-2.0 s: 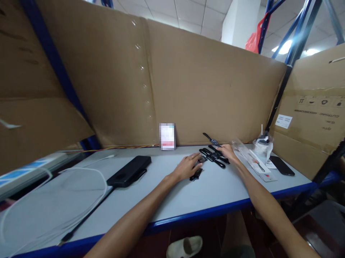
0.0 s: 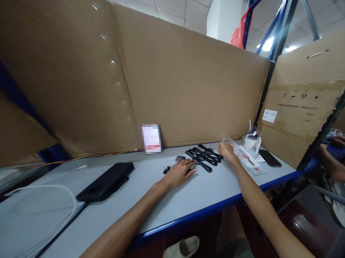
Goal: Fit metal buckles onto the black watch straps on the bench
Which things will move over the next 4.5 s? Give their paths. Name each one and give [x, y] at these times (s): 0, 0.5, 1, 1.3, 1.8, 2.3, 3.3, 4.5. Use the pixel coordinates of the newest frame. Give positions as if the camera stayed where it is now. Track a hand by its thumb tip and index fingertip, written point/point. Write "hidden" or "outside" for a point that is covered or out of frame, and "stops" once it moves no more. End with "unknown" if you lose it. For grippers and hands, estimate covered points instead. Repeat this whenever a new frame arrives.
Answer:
left hand: [196, 169]/[197, 164] [198, 171]/[199, 164] [204, 166]/[204, 159] [199, 159]/[200, 153] [191, 163]/[189, 159] [190, 162]/[189, 157] [190, 162]/[189, 158] [188, 162]/[186, 153]
right hand: [221, 149]/[220, 150] [215, 157]/[212, 157] [218, 155]/[216, 156] [214, 146]/[213, 146] [209, 152]/[208, 152] [200, 162]/[200, 153] [200, 159]/[206, 147] unknown

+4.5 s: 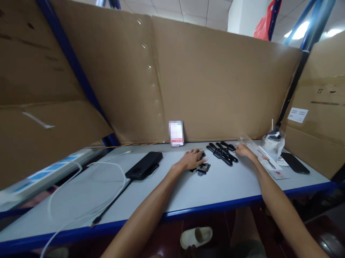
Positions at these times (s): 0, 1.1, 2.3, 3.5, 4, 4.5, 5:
black watch strap: hidden [231, 137] [210, 147] stops
left hand: [206, 157]/[204, 149] [195, 160]/[197, 159] [203, 146]/[201, 151] [202, 156]/[203, 154] [204, 157]/[202, 154] [198, 143]/[199, 145] [200, 146]/[198, 149]

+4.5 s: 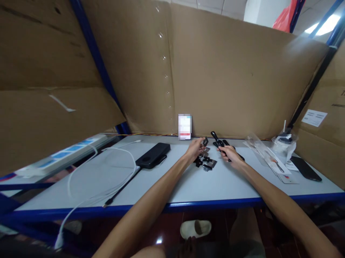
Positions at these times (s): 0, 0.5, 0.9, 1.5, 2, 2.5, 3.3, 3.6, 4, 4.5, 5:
black watch strap: [220, 144] [220, 143] [221, 142] [221, 141] [218, 143] [216, 143] [211, 144] [212, 145] [228, 139] [225, 140] [223, 141]
square silver metal piece: [205, 142] [205, 147] [210, 145] [212, 143] [215, 145] [216, 143] [213, 146] [213, 146] [228, 138] [225, 139] [223, 140]
left hand: [206, 138]/[206, 141] [208, 142]/[205, 145] [210, 145]/[207, 145] [215, 146]/[210, 147] [218, 147]/[213, 149] [219, 147]/[215, 150] [218, 143]/[212, 149] [216, 141]/[212, 149] [204, 147]/[205, 148] [201, 156]/[203, 155] [204, 161]/[206, 159]
right hand: [218, 147]/[218, 150] [218, 146]/[218, 148] [218, 147]/[221, 149] [219, 143]/[220, 149] [217, 143]/[220, 151] [216, 144]/[220, 153] [214, 146]/[217, 156] [213, 145]/[217, 155] [228, 136]/[228, 144] [226, 139]/[226, 146] [225, 141]/[224, 147]

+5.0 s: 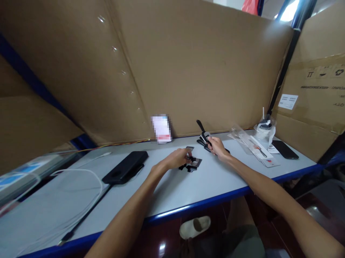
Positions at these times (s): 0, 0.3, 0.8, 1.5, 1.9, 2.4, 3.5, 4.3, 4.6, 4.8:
black watch strap: [205, 137] [206, 137] [197, 144] [194, 144] [192, 145] [196, 142] [196, 141] [202, 139] stops
small black cover piece: hidden [192, 153] [196, 145] [194, 144] [194, 146] [196, 142] [196, 141] [202, 139] stops
left hand: [189, 161]/[191, 158] [190, 155]/[191, 155] [196, 144]/[193, 143] [191, 137]/[186, 142] [197, 140]/[197, 145] [193, 137]/[196, 145] [194, 138]/[195, 143] [178, 158]/[179, 156] [180, 158]/[182, 158] [177, 157]/[181, 158]
right hand: [208, 137]/[208, 143] [207, 137]/[207, 143] [198, 144]/[201, 152] [196, 145]/[200, 152] [194, 146]/[198, 152] [197, 143]/[201, 148] unknown

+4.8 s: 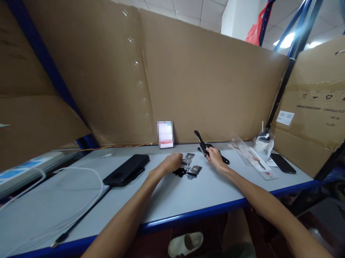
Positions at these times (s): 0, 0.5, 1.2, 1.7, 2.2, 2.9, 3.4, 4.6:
black watch strap: [203, 147] [202, 148] [197, 154] [197, 153] [196, 152] [196, 155] stops
small metal buckle: [184, 162] [188, 147] hidden hidden hidden hidden hidden hidden
left hand: [177, 163]/[181, 165] [190, 149]/[189, 148] [192, 157]/[198, 154] [195, 156]/[197, 155] [195, 154]/[196, 152] [194, 155]/[197, 157] stops
right hand: [207, 148]/[206, 153] [205, 150]/[205, 156] [199, 156]/[200, 162] [199, 156]/[198, 161] [199, 156]/[199, 158] [199, 156]/[198, 163] [198, 157]/[197, 165] [199, 157]/[199, 160]

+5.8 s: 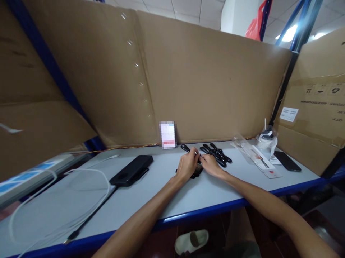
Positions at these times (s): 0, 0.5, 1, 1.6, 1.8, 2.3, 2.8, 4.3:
left hand: [198, 154]/[198, 153] [197, 155]/[199, 151] [197, 155]/[200, 157] [197, 156]/[196, 158] [198, 153]/[196, 161] [194, 160]/[198, 160] [196, 159]/[199, 158] [199, 156]/[201, 158]

